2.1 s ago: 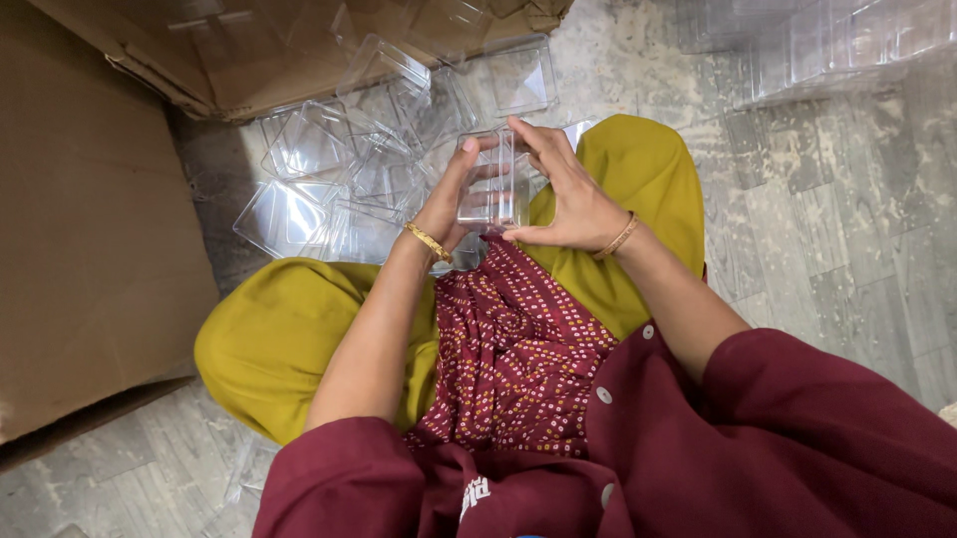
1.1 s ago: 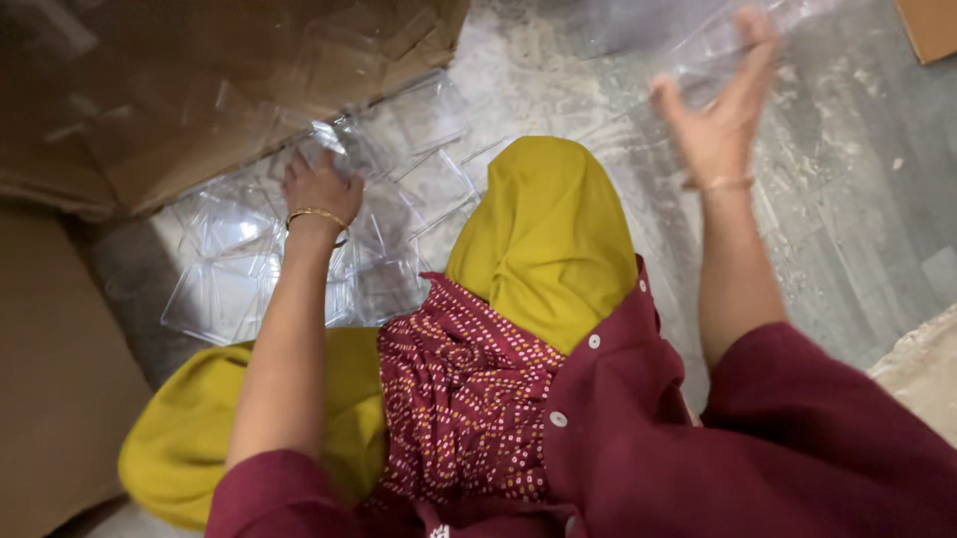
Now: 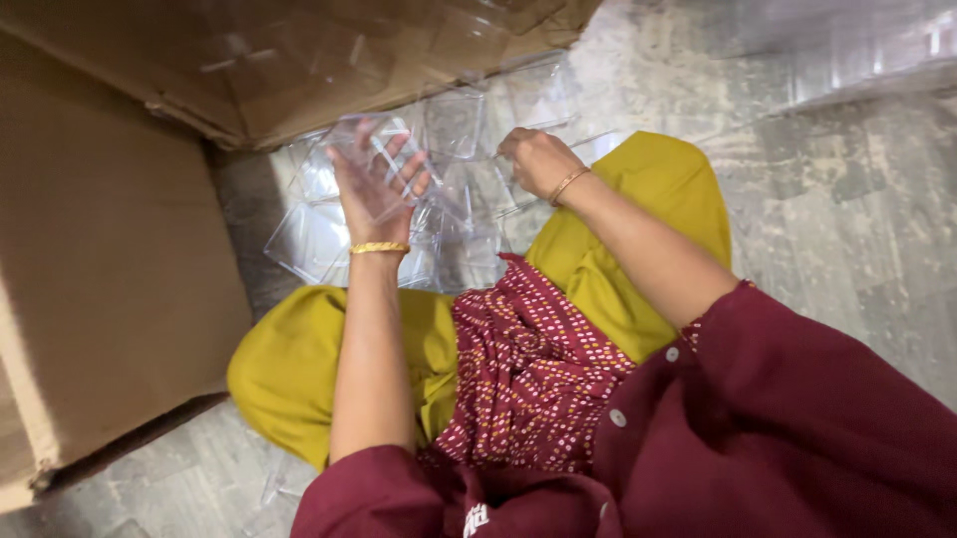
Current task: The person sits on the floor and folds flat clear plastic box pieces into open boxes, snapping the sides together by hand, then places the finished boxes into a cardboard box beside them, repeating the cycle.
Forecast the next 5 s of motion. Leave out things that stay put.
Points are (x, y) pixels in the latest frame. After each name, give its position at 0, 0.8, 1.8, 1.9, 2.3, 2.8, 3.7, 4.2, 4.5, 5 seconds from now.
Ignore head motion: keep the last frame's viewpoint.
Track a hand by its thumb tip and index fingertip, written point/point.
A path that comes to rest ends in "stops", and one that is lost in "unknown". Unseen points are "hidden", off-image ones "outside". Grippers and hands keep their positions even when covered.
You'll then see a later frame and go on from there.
clear plastic box base: (380, 167) (492, 190) (502, 200) (507, 203) (897, 67) hidden hidden hidden hidden hidden
clear plastic lid: (520, 176) (539, 184) (522, 199) (526, 203) (905, 67) hidden hidden hidden hidden hidden
clear plastic box base: hidden hidden hidden hidden hidden (428, 186) (460, 147) (511, 201) stops
clear plastic lid: hidden (597, 159) (597, 159) (597, 159) (597, 159) (597, 159) (593, 110) (542, 208) (545, 198) (534, 205)
left hand: (327, 151)/(369, 124) (460, 157)/(504, 145) (484, 165)/(519, 155) (487, 168)/(520, 158) (453, 180)/(425, 141) (479, 197)/(449, 171) (398, 135)/(450, 102) (490, 169)/(521, 152) stops
right hand: (518, 164)/(504, 156) (526, 240)/(541, 146) (505, 257)/(521, 145) (503, 261)/(527, 143) (829, 101)/outside outside (596, 108)/(626, 81) (541, 225)/(558, 187) (544, 248)/(567, 135) (528, 260)/(539, 144)

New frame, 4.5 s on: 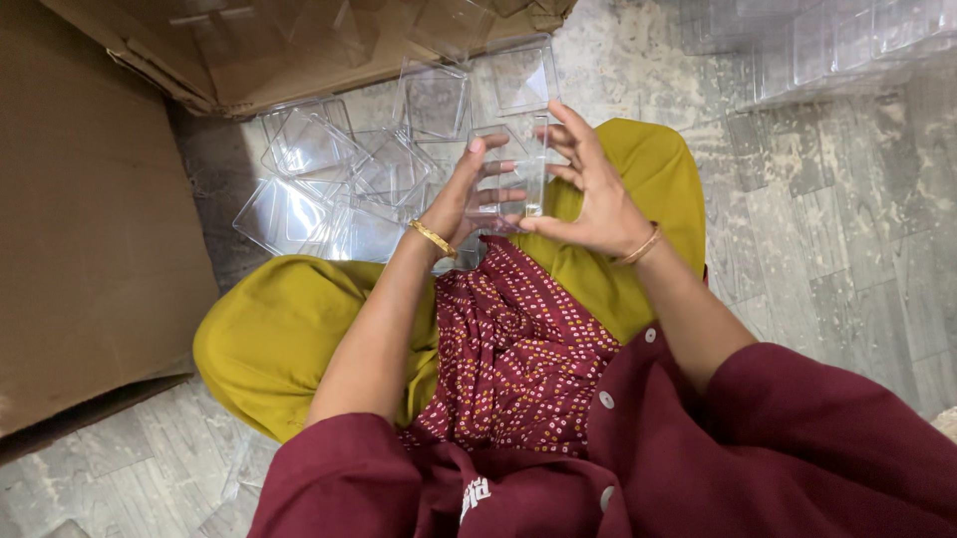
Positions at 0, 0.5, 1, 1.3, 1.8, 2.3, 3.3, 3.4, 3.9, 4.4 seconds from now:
clear plastic box base: (498, 176) (495, 177) (499, 180) (498, 184) (498, 188) (509, 177) (518, 190) (518, 175) (511, 184) (703, 102)
clear plastic lid: (535, 167) (523, 176) (530, 178) (532, 182) (530, 186) (539, 177) (539, 191) (538, 180) (525, 185) (717, 99)
left hand: (473, 142)/(504, 138) (478, 145)/(505, 140) (480, 144)/(514, 147) (479, 148)/(518, 151) (481, 151)/(516, 148) (515, 192)/(506, 114) (533, 214)/(538, 154) (507, 170)/(511, 131) (488, 155)/(496, 131) (426, 132)/(425, 115)
right hand: (527, 227)/(553, 114) (511, 239)/(526, 120) (517, 242)/(527, 122) (516, 250)/(527, 129) (513, 250)/(528, 132) (526, 240)/(538, 125) (530, 234)/(537, 124) (522, 235)/(542, 122) (522, 233)/(533, 161) (676, 116)/(728, 71)

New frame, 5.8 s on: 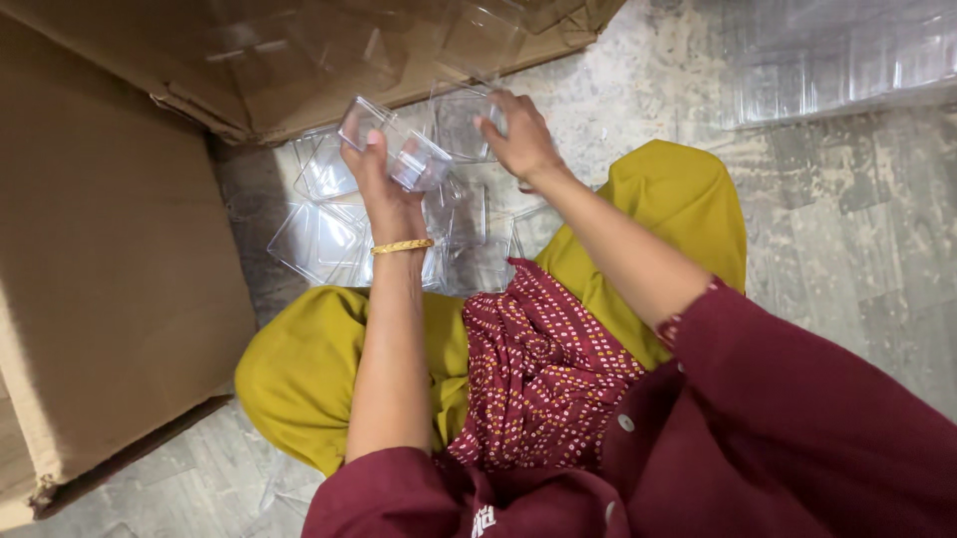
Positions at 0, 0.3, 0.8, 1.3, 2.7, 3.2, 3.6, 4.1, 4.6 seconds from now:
clear plastic box base: (395, 145) (430, 152) (492, 194) (504, 195) (797, 64) hidden hidden hidden hidden
clear plastic lid: (467, 123) (491, 150) (524, 197) (525, 196) (808, 64) hidden hidden hidden hidden
clear plastic box base: hidden hidden hidden hidden hidden hidden hidden (427, 119) (424, 152)
left hand: (382, 139)/(363, 116) (422, 150)/(401, 109) (464, 157)/(496, 149) (486, 163)/(513, 151) (466, 166)/(466, 145) (461, 155)/(462, 138) (466, 147)/(466, 131) (457, 129)/(390, 97) (400, 140)/(398, 122)
right hand: (478, 117)/(488, 90) (515, 138)/(521, 110) (521, 238)/(533, 184) (528, 260)/(533, 143) (757, 63)/(820, 29) (511, 6)/outside outside (472, 157)/(468, 92) (525, 157)/(533, 138)

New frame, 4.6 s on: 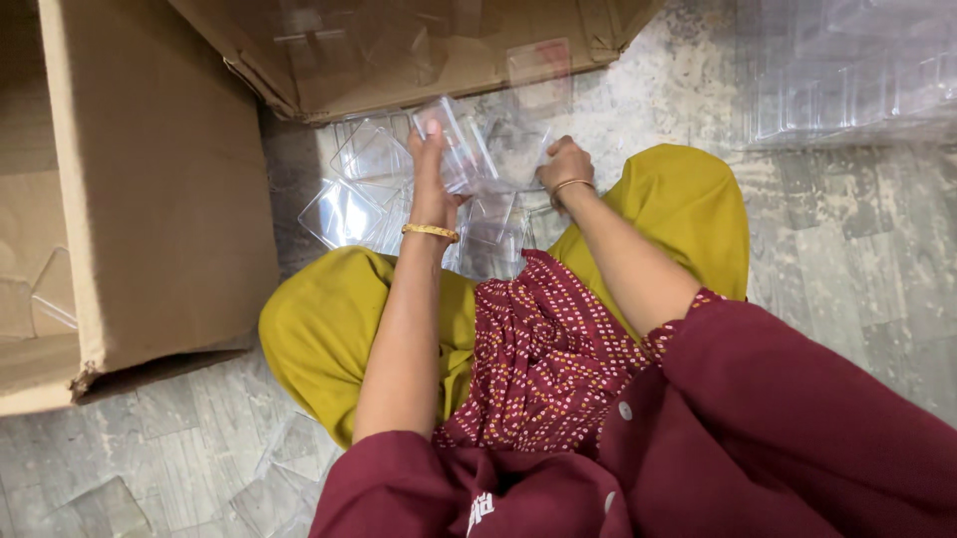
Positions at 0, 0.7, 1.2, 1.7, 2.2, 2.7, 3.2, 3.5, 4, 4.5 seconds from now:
clear plastic box base: (453, 145) (512, 177) (518, 178) (518, 187) (820, 102) (830, 78) hidden hidden hidden hidden
clear plastic lid: (519, 155) (547, 174) (540, 179) (537, 188) (827, 103) (837, 79) hidden hidden hidden hidden
clear plastic box base: (540, 78) (540, 78) (540, 78) (540, 78) (540, 78) (540, 78) (530, 73) (446, 121) (342, 126) (493, 183)
clear plastic lid: hidden hidden hidden hidden hidden hidden hidden hidden (425, 232) (554, 147)
left hand: (433, 128)/(432, 117) (489, 148)/(517, 142) (500, 147)/(527, 145) (506, 153)/(530, 153) (477, 140)/(482, 132) (472, 144)/(481, 140) (468, 134)/(466, 123) (487, 126)/(419, 94) (343, 110)/(287, 99) (454, 132)/(496, 140)
right hand: (545, 166)/(554, 149) (542, 221)/(564, 181) (533, 241)/(552, 122) (525, 247)/(543, 136) (765, 126)/(856, 71) (790, 86)/(849, 50) (544, 88)/(556, 78) (499, 164)/(504, 125) (449, 269)/(434, 246) (571, 140)/(569, 119)

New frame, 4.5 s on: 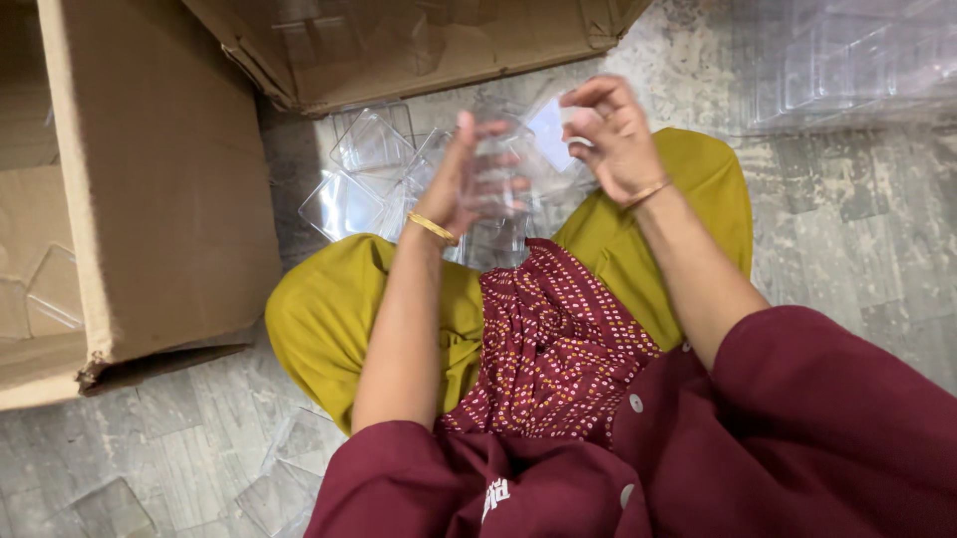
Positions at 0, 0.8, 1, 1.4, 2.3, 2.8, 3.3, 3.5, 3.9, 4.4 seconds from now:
clear plastic box base: (498, 169) (511, 170) (511, 170) (508, 177) (873, 58) hidden hidden hidden hidden hidden
clear plastic lid: (555, 134) (528, 176) (527, 176) (524, 183) (870, 66) hidden hidden hidden hidden hidden
clear plastic box base: (521, 138) (521, 138) (521, 138) (521, 138) (521, 138) (522, 138) (482, 152) (468, 146) (503, 181) (517, 172)
clear plastic lid: hidden (597, 126) (597, 126) (597, 126) (597, 126) (597, 126) (597, 126) (582, 131) (533, 171) (547, 164)
left hand: (456, 119)/(497, 128) (492, 138)/(517, 147) (494, 139)/(517, 151) (495, 144)/(522, 154) (466, 149)/(469, 144) (457, 133)/(458, 127) (456, 119)/(463, 114) (431, 121)/(445, 113) (465, 134)/(495, 143) (490, 139)/(515, 145)
right hand: (572, 126)/(569, 106) (531, 232)/(531, 121) (533, 234)/(532, 123) (523, 239)/(527, 129) (825, 64)/(903, 40) (537, 118)/(541, 99) (575, 102)/(578, 85) (596, 114)/(604, 89) (532, 196)/(543, 168) (536, 226)/(554, 116)

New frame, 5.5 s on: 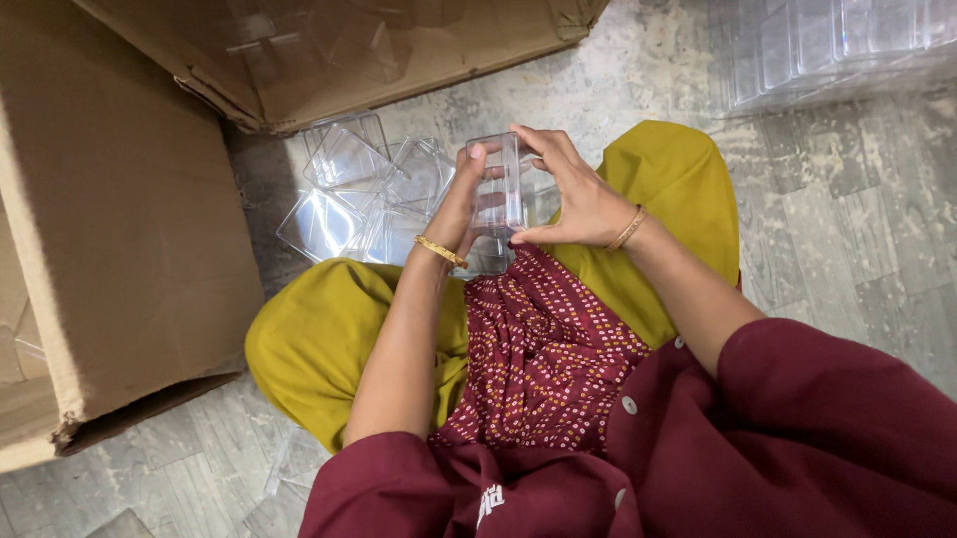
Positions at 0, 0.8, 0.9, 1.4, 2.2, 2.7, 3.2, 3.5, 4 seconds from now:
clear plastic box base: (492, 182) (874, 42) (876, 31) hidden hidden hidden hidden hidden hidden
clear plastic lid: (513, 182) (876, 44) (878, 33) hidden hidden hidden hidden hidden hidden
clear plastic box base: hidden hidden hidden hidden hidden hidden (379, 133) (421, 173) (476, 192)
clear plastic lid: hidden hidden hidden hidden hidden hidden hidden (532, 182) (506, 183)
left hand: (475, 149)/(498, 148) (446, 152)/(434, 134) (455, 156)/(443, 135) (475, 158)/(465, 131) (277, 134)/(245, 119) (301, 117)/(273, 101) (350, 125)/(345, 101) (389, 143)/(414, 130) (452, 154)/(488, 152)
right hand: (517, 244)/(514, 128) (819, 56)/outside (830, 38)/(901, 2) (687, 37)/outside (248, 46)/(211, 1) (424, 108)/(425, 86) (529, 184)/(515, 178) (537, 171)/(530, 172) (507, 224)/(516, 165)

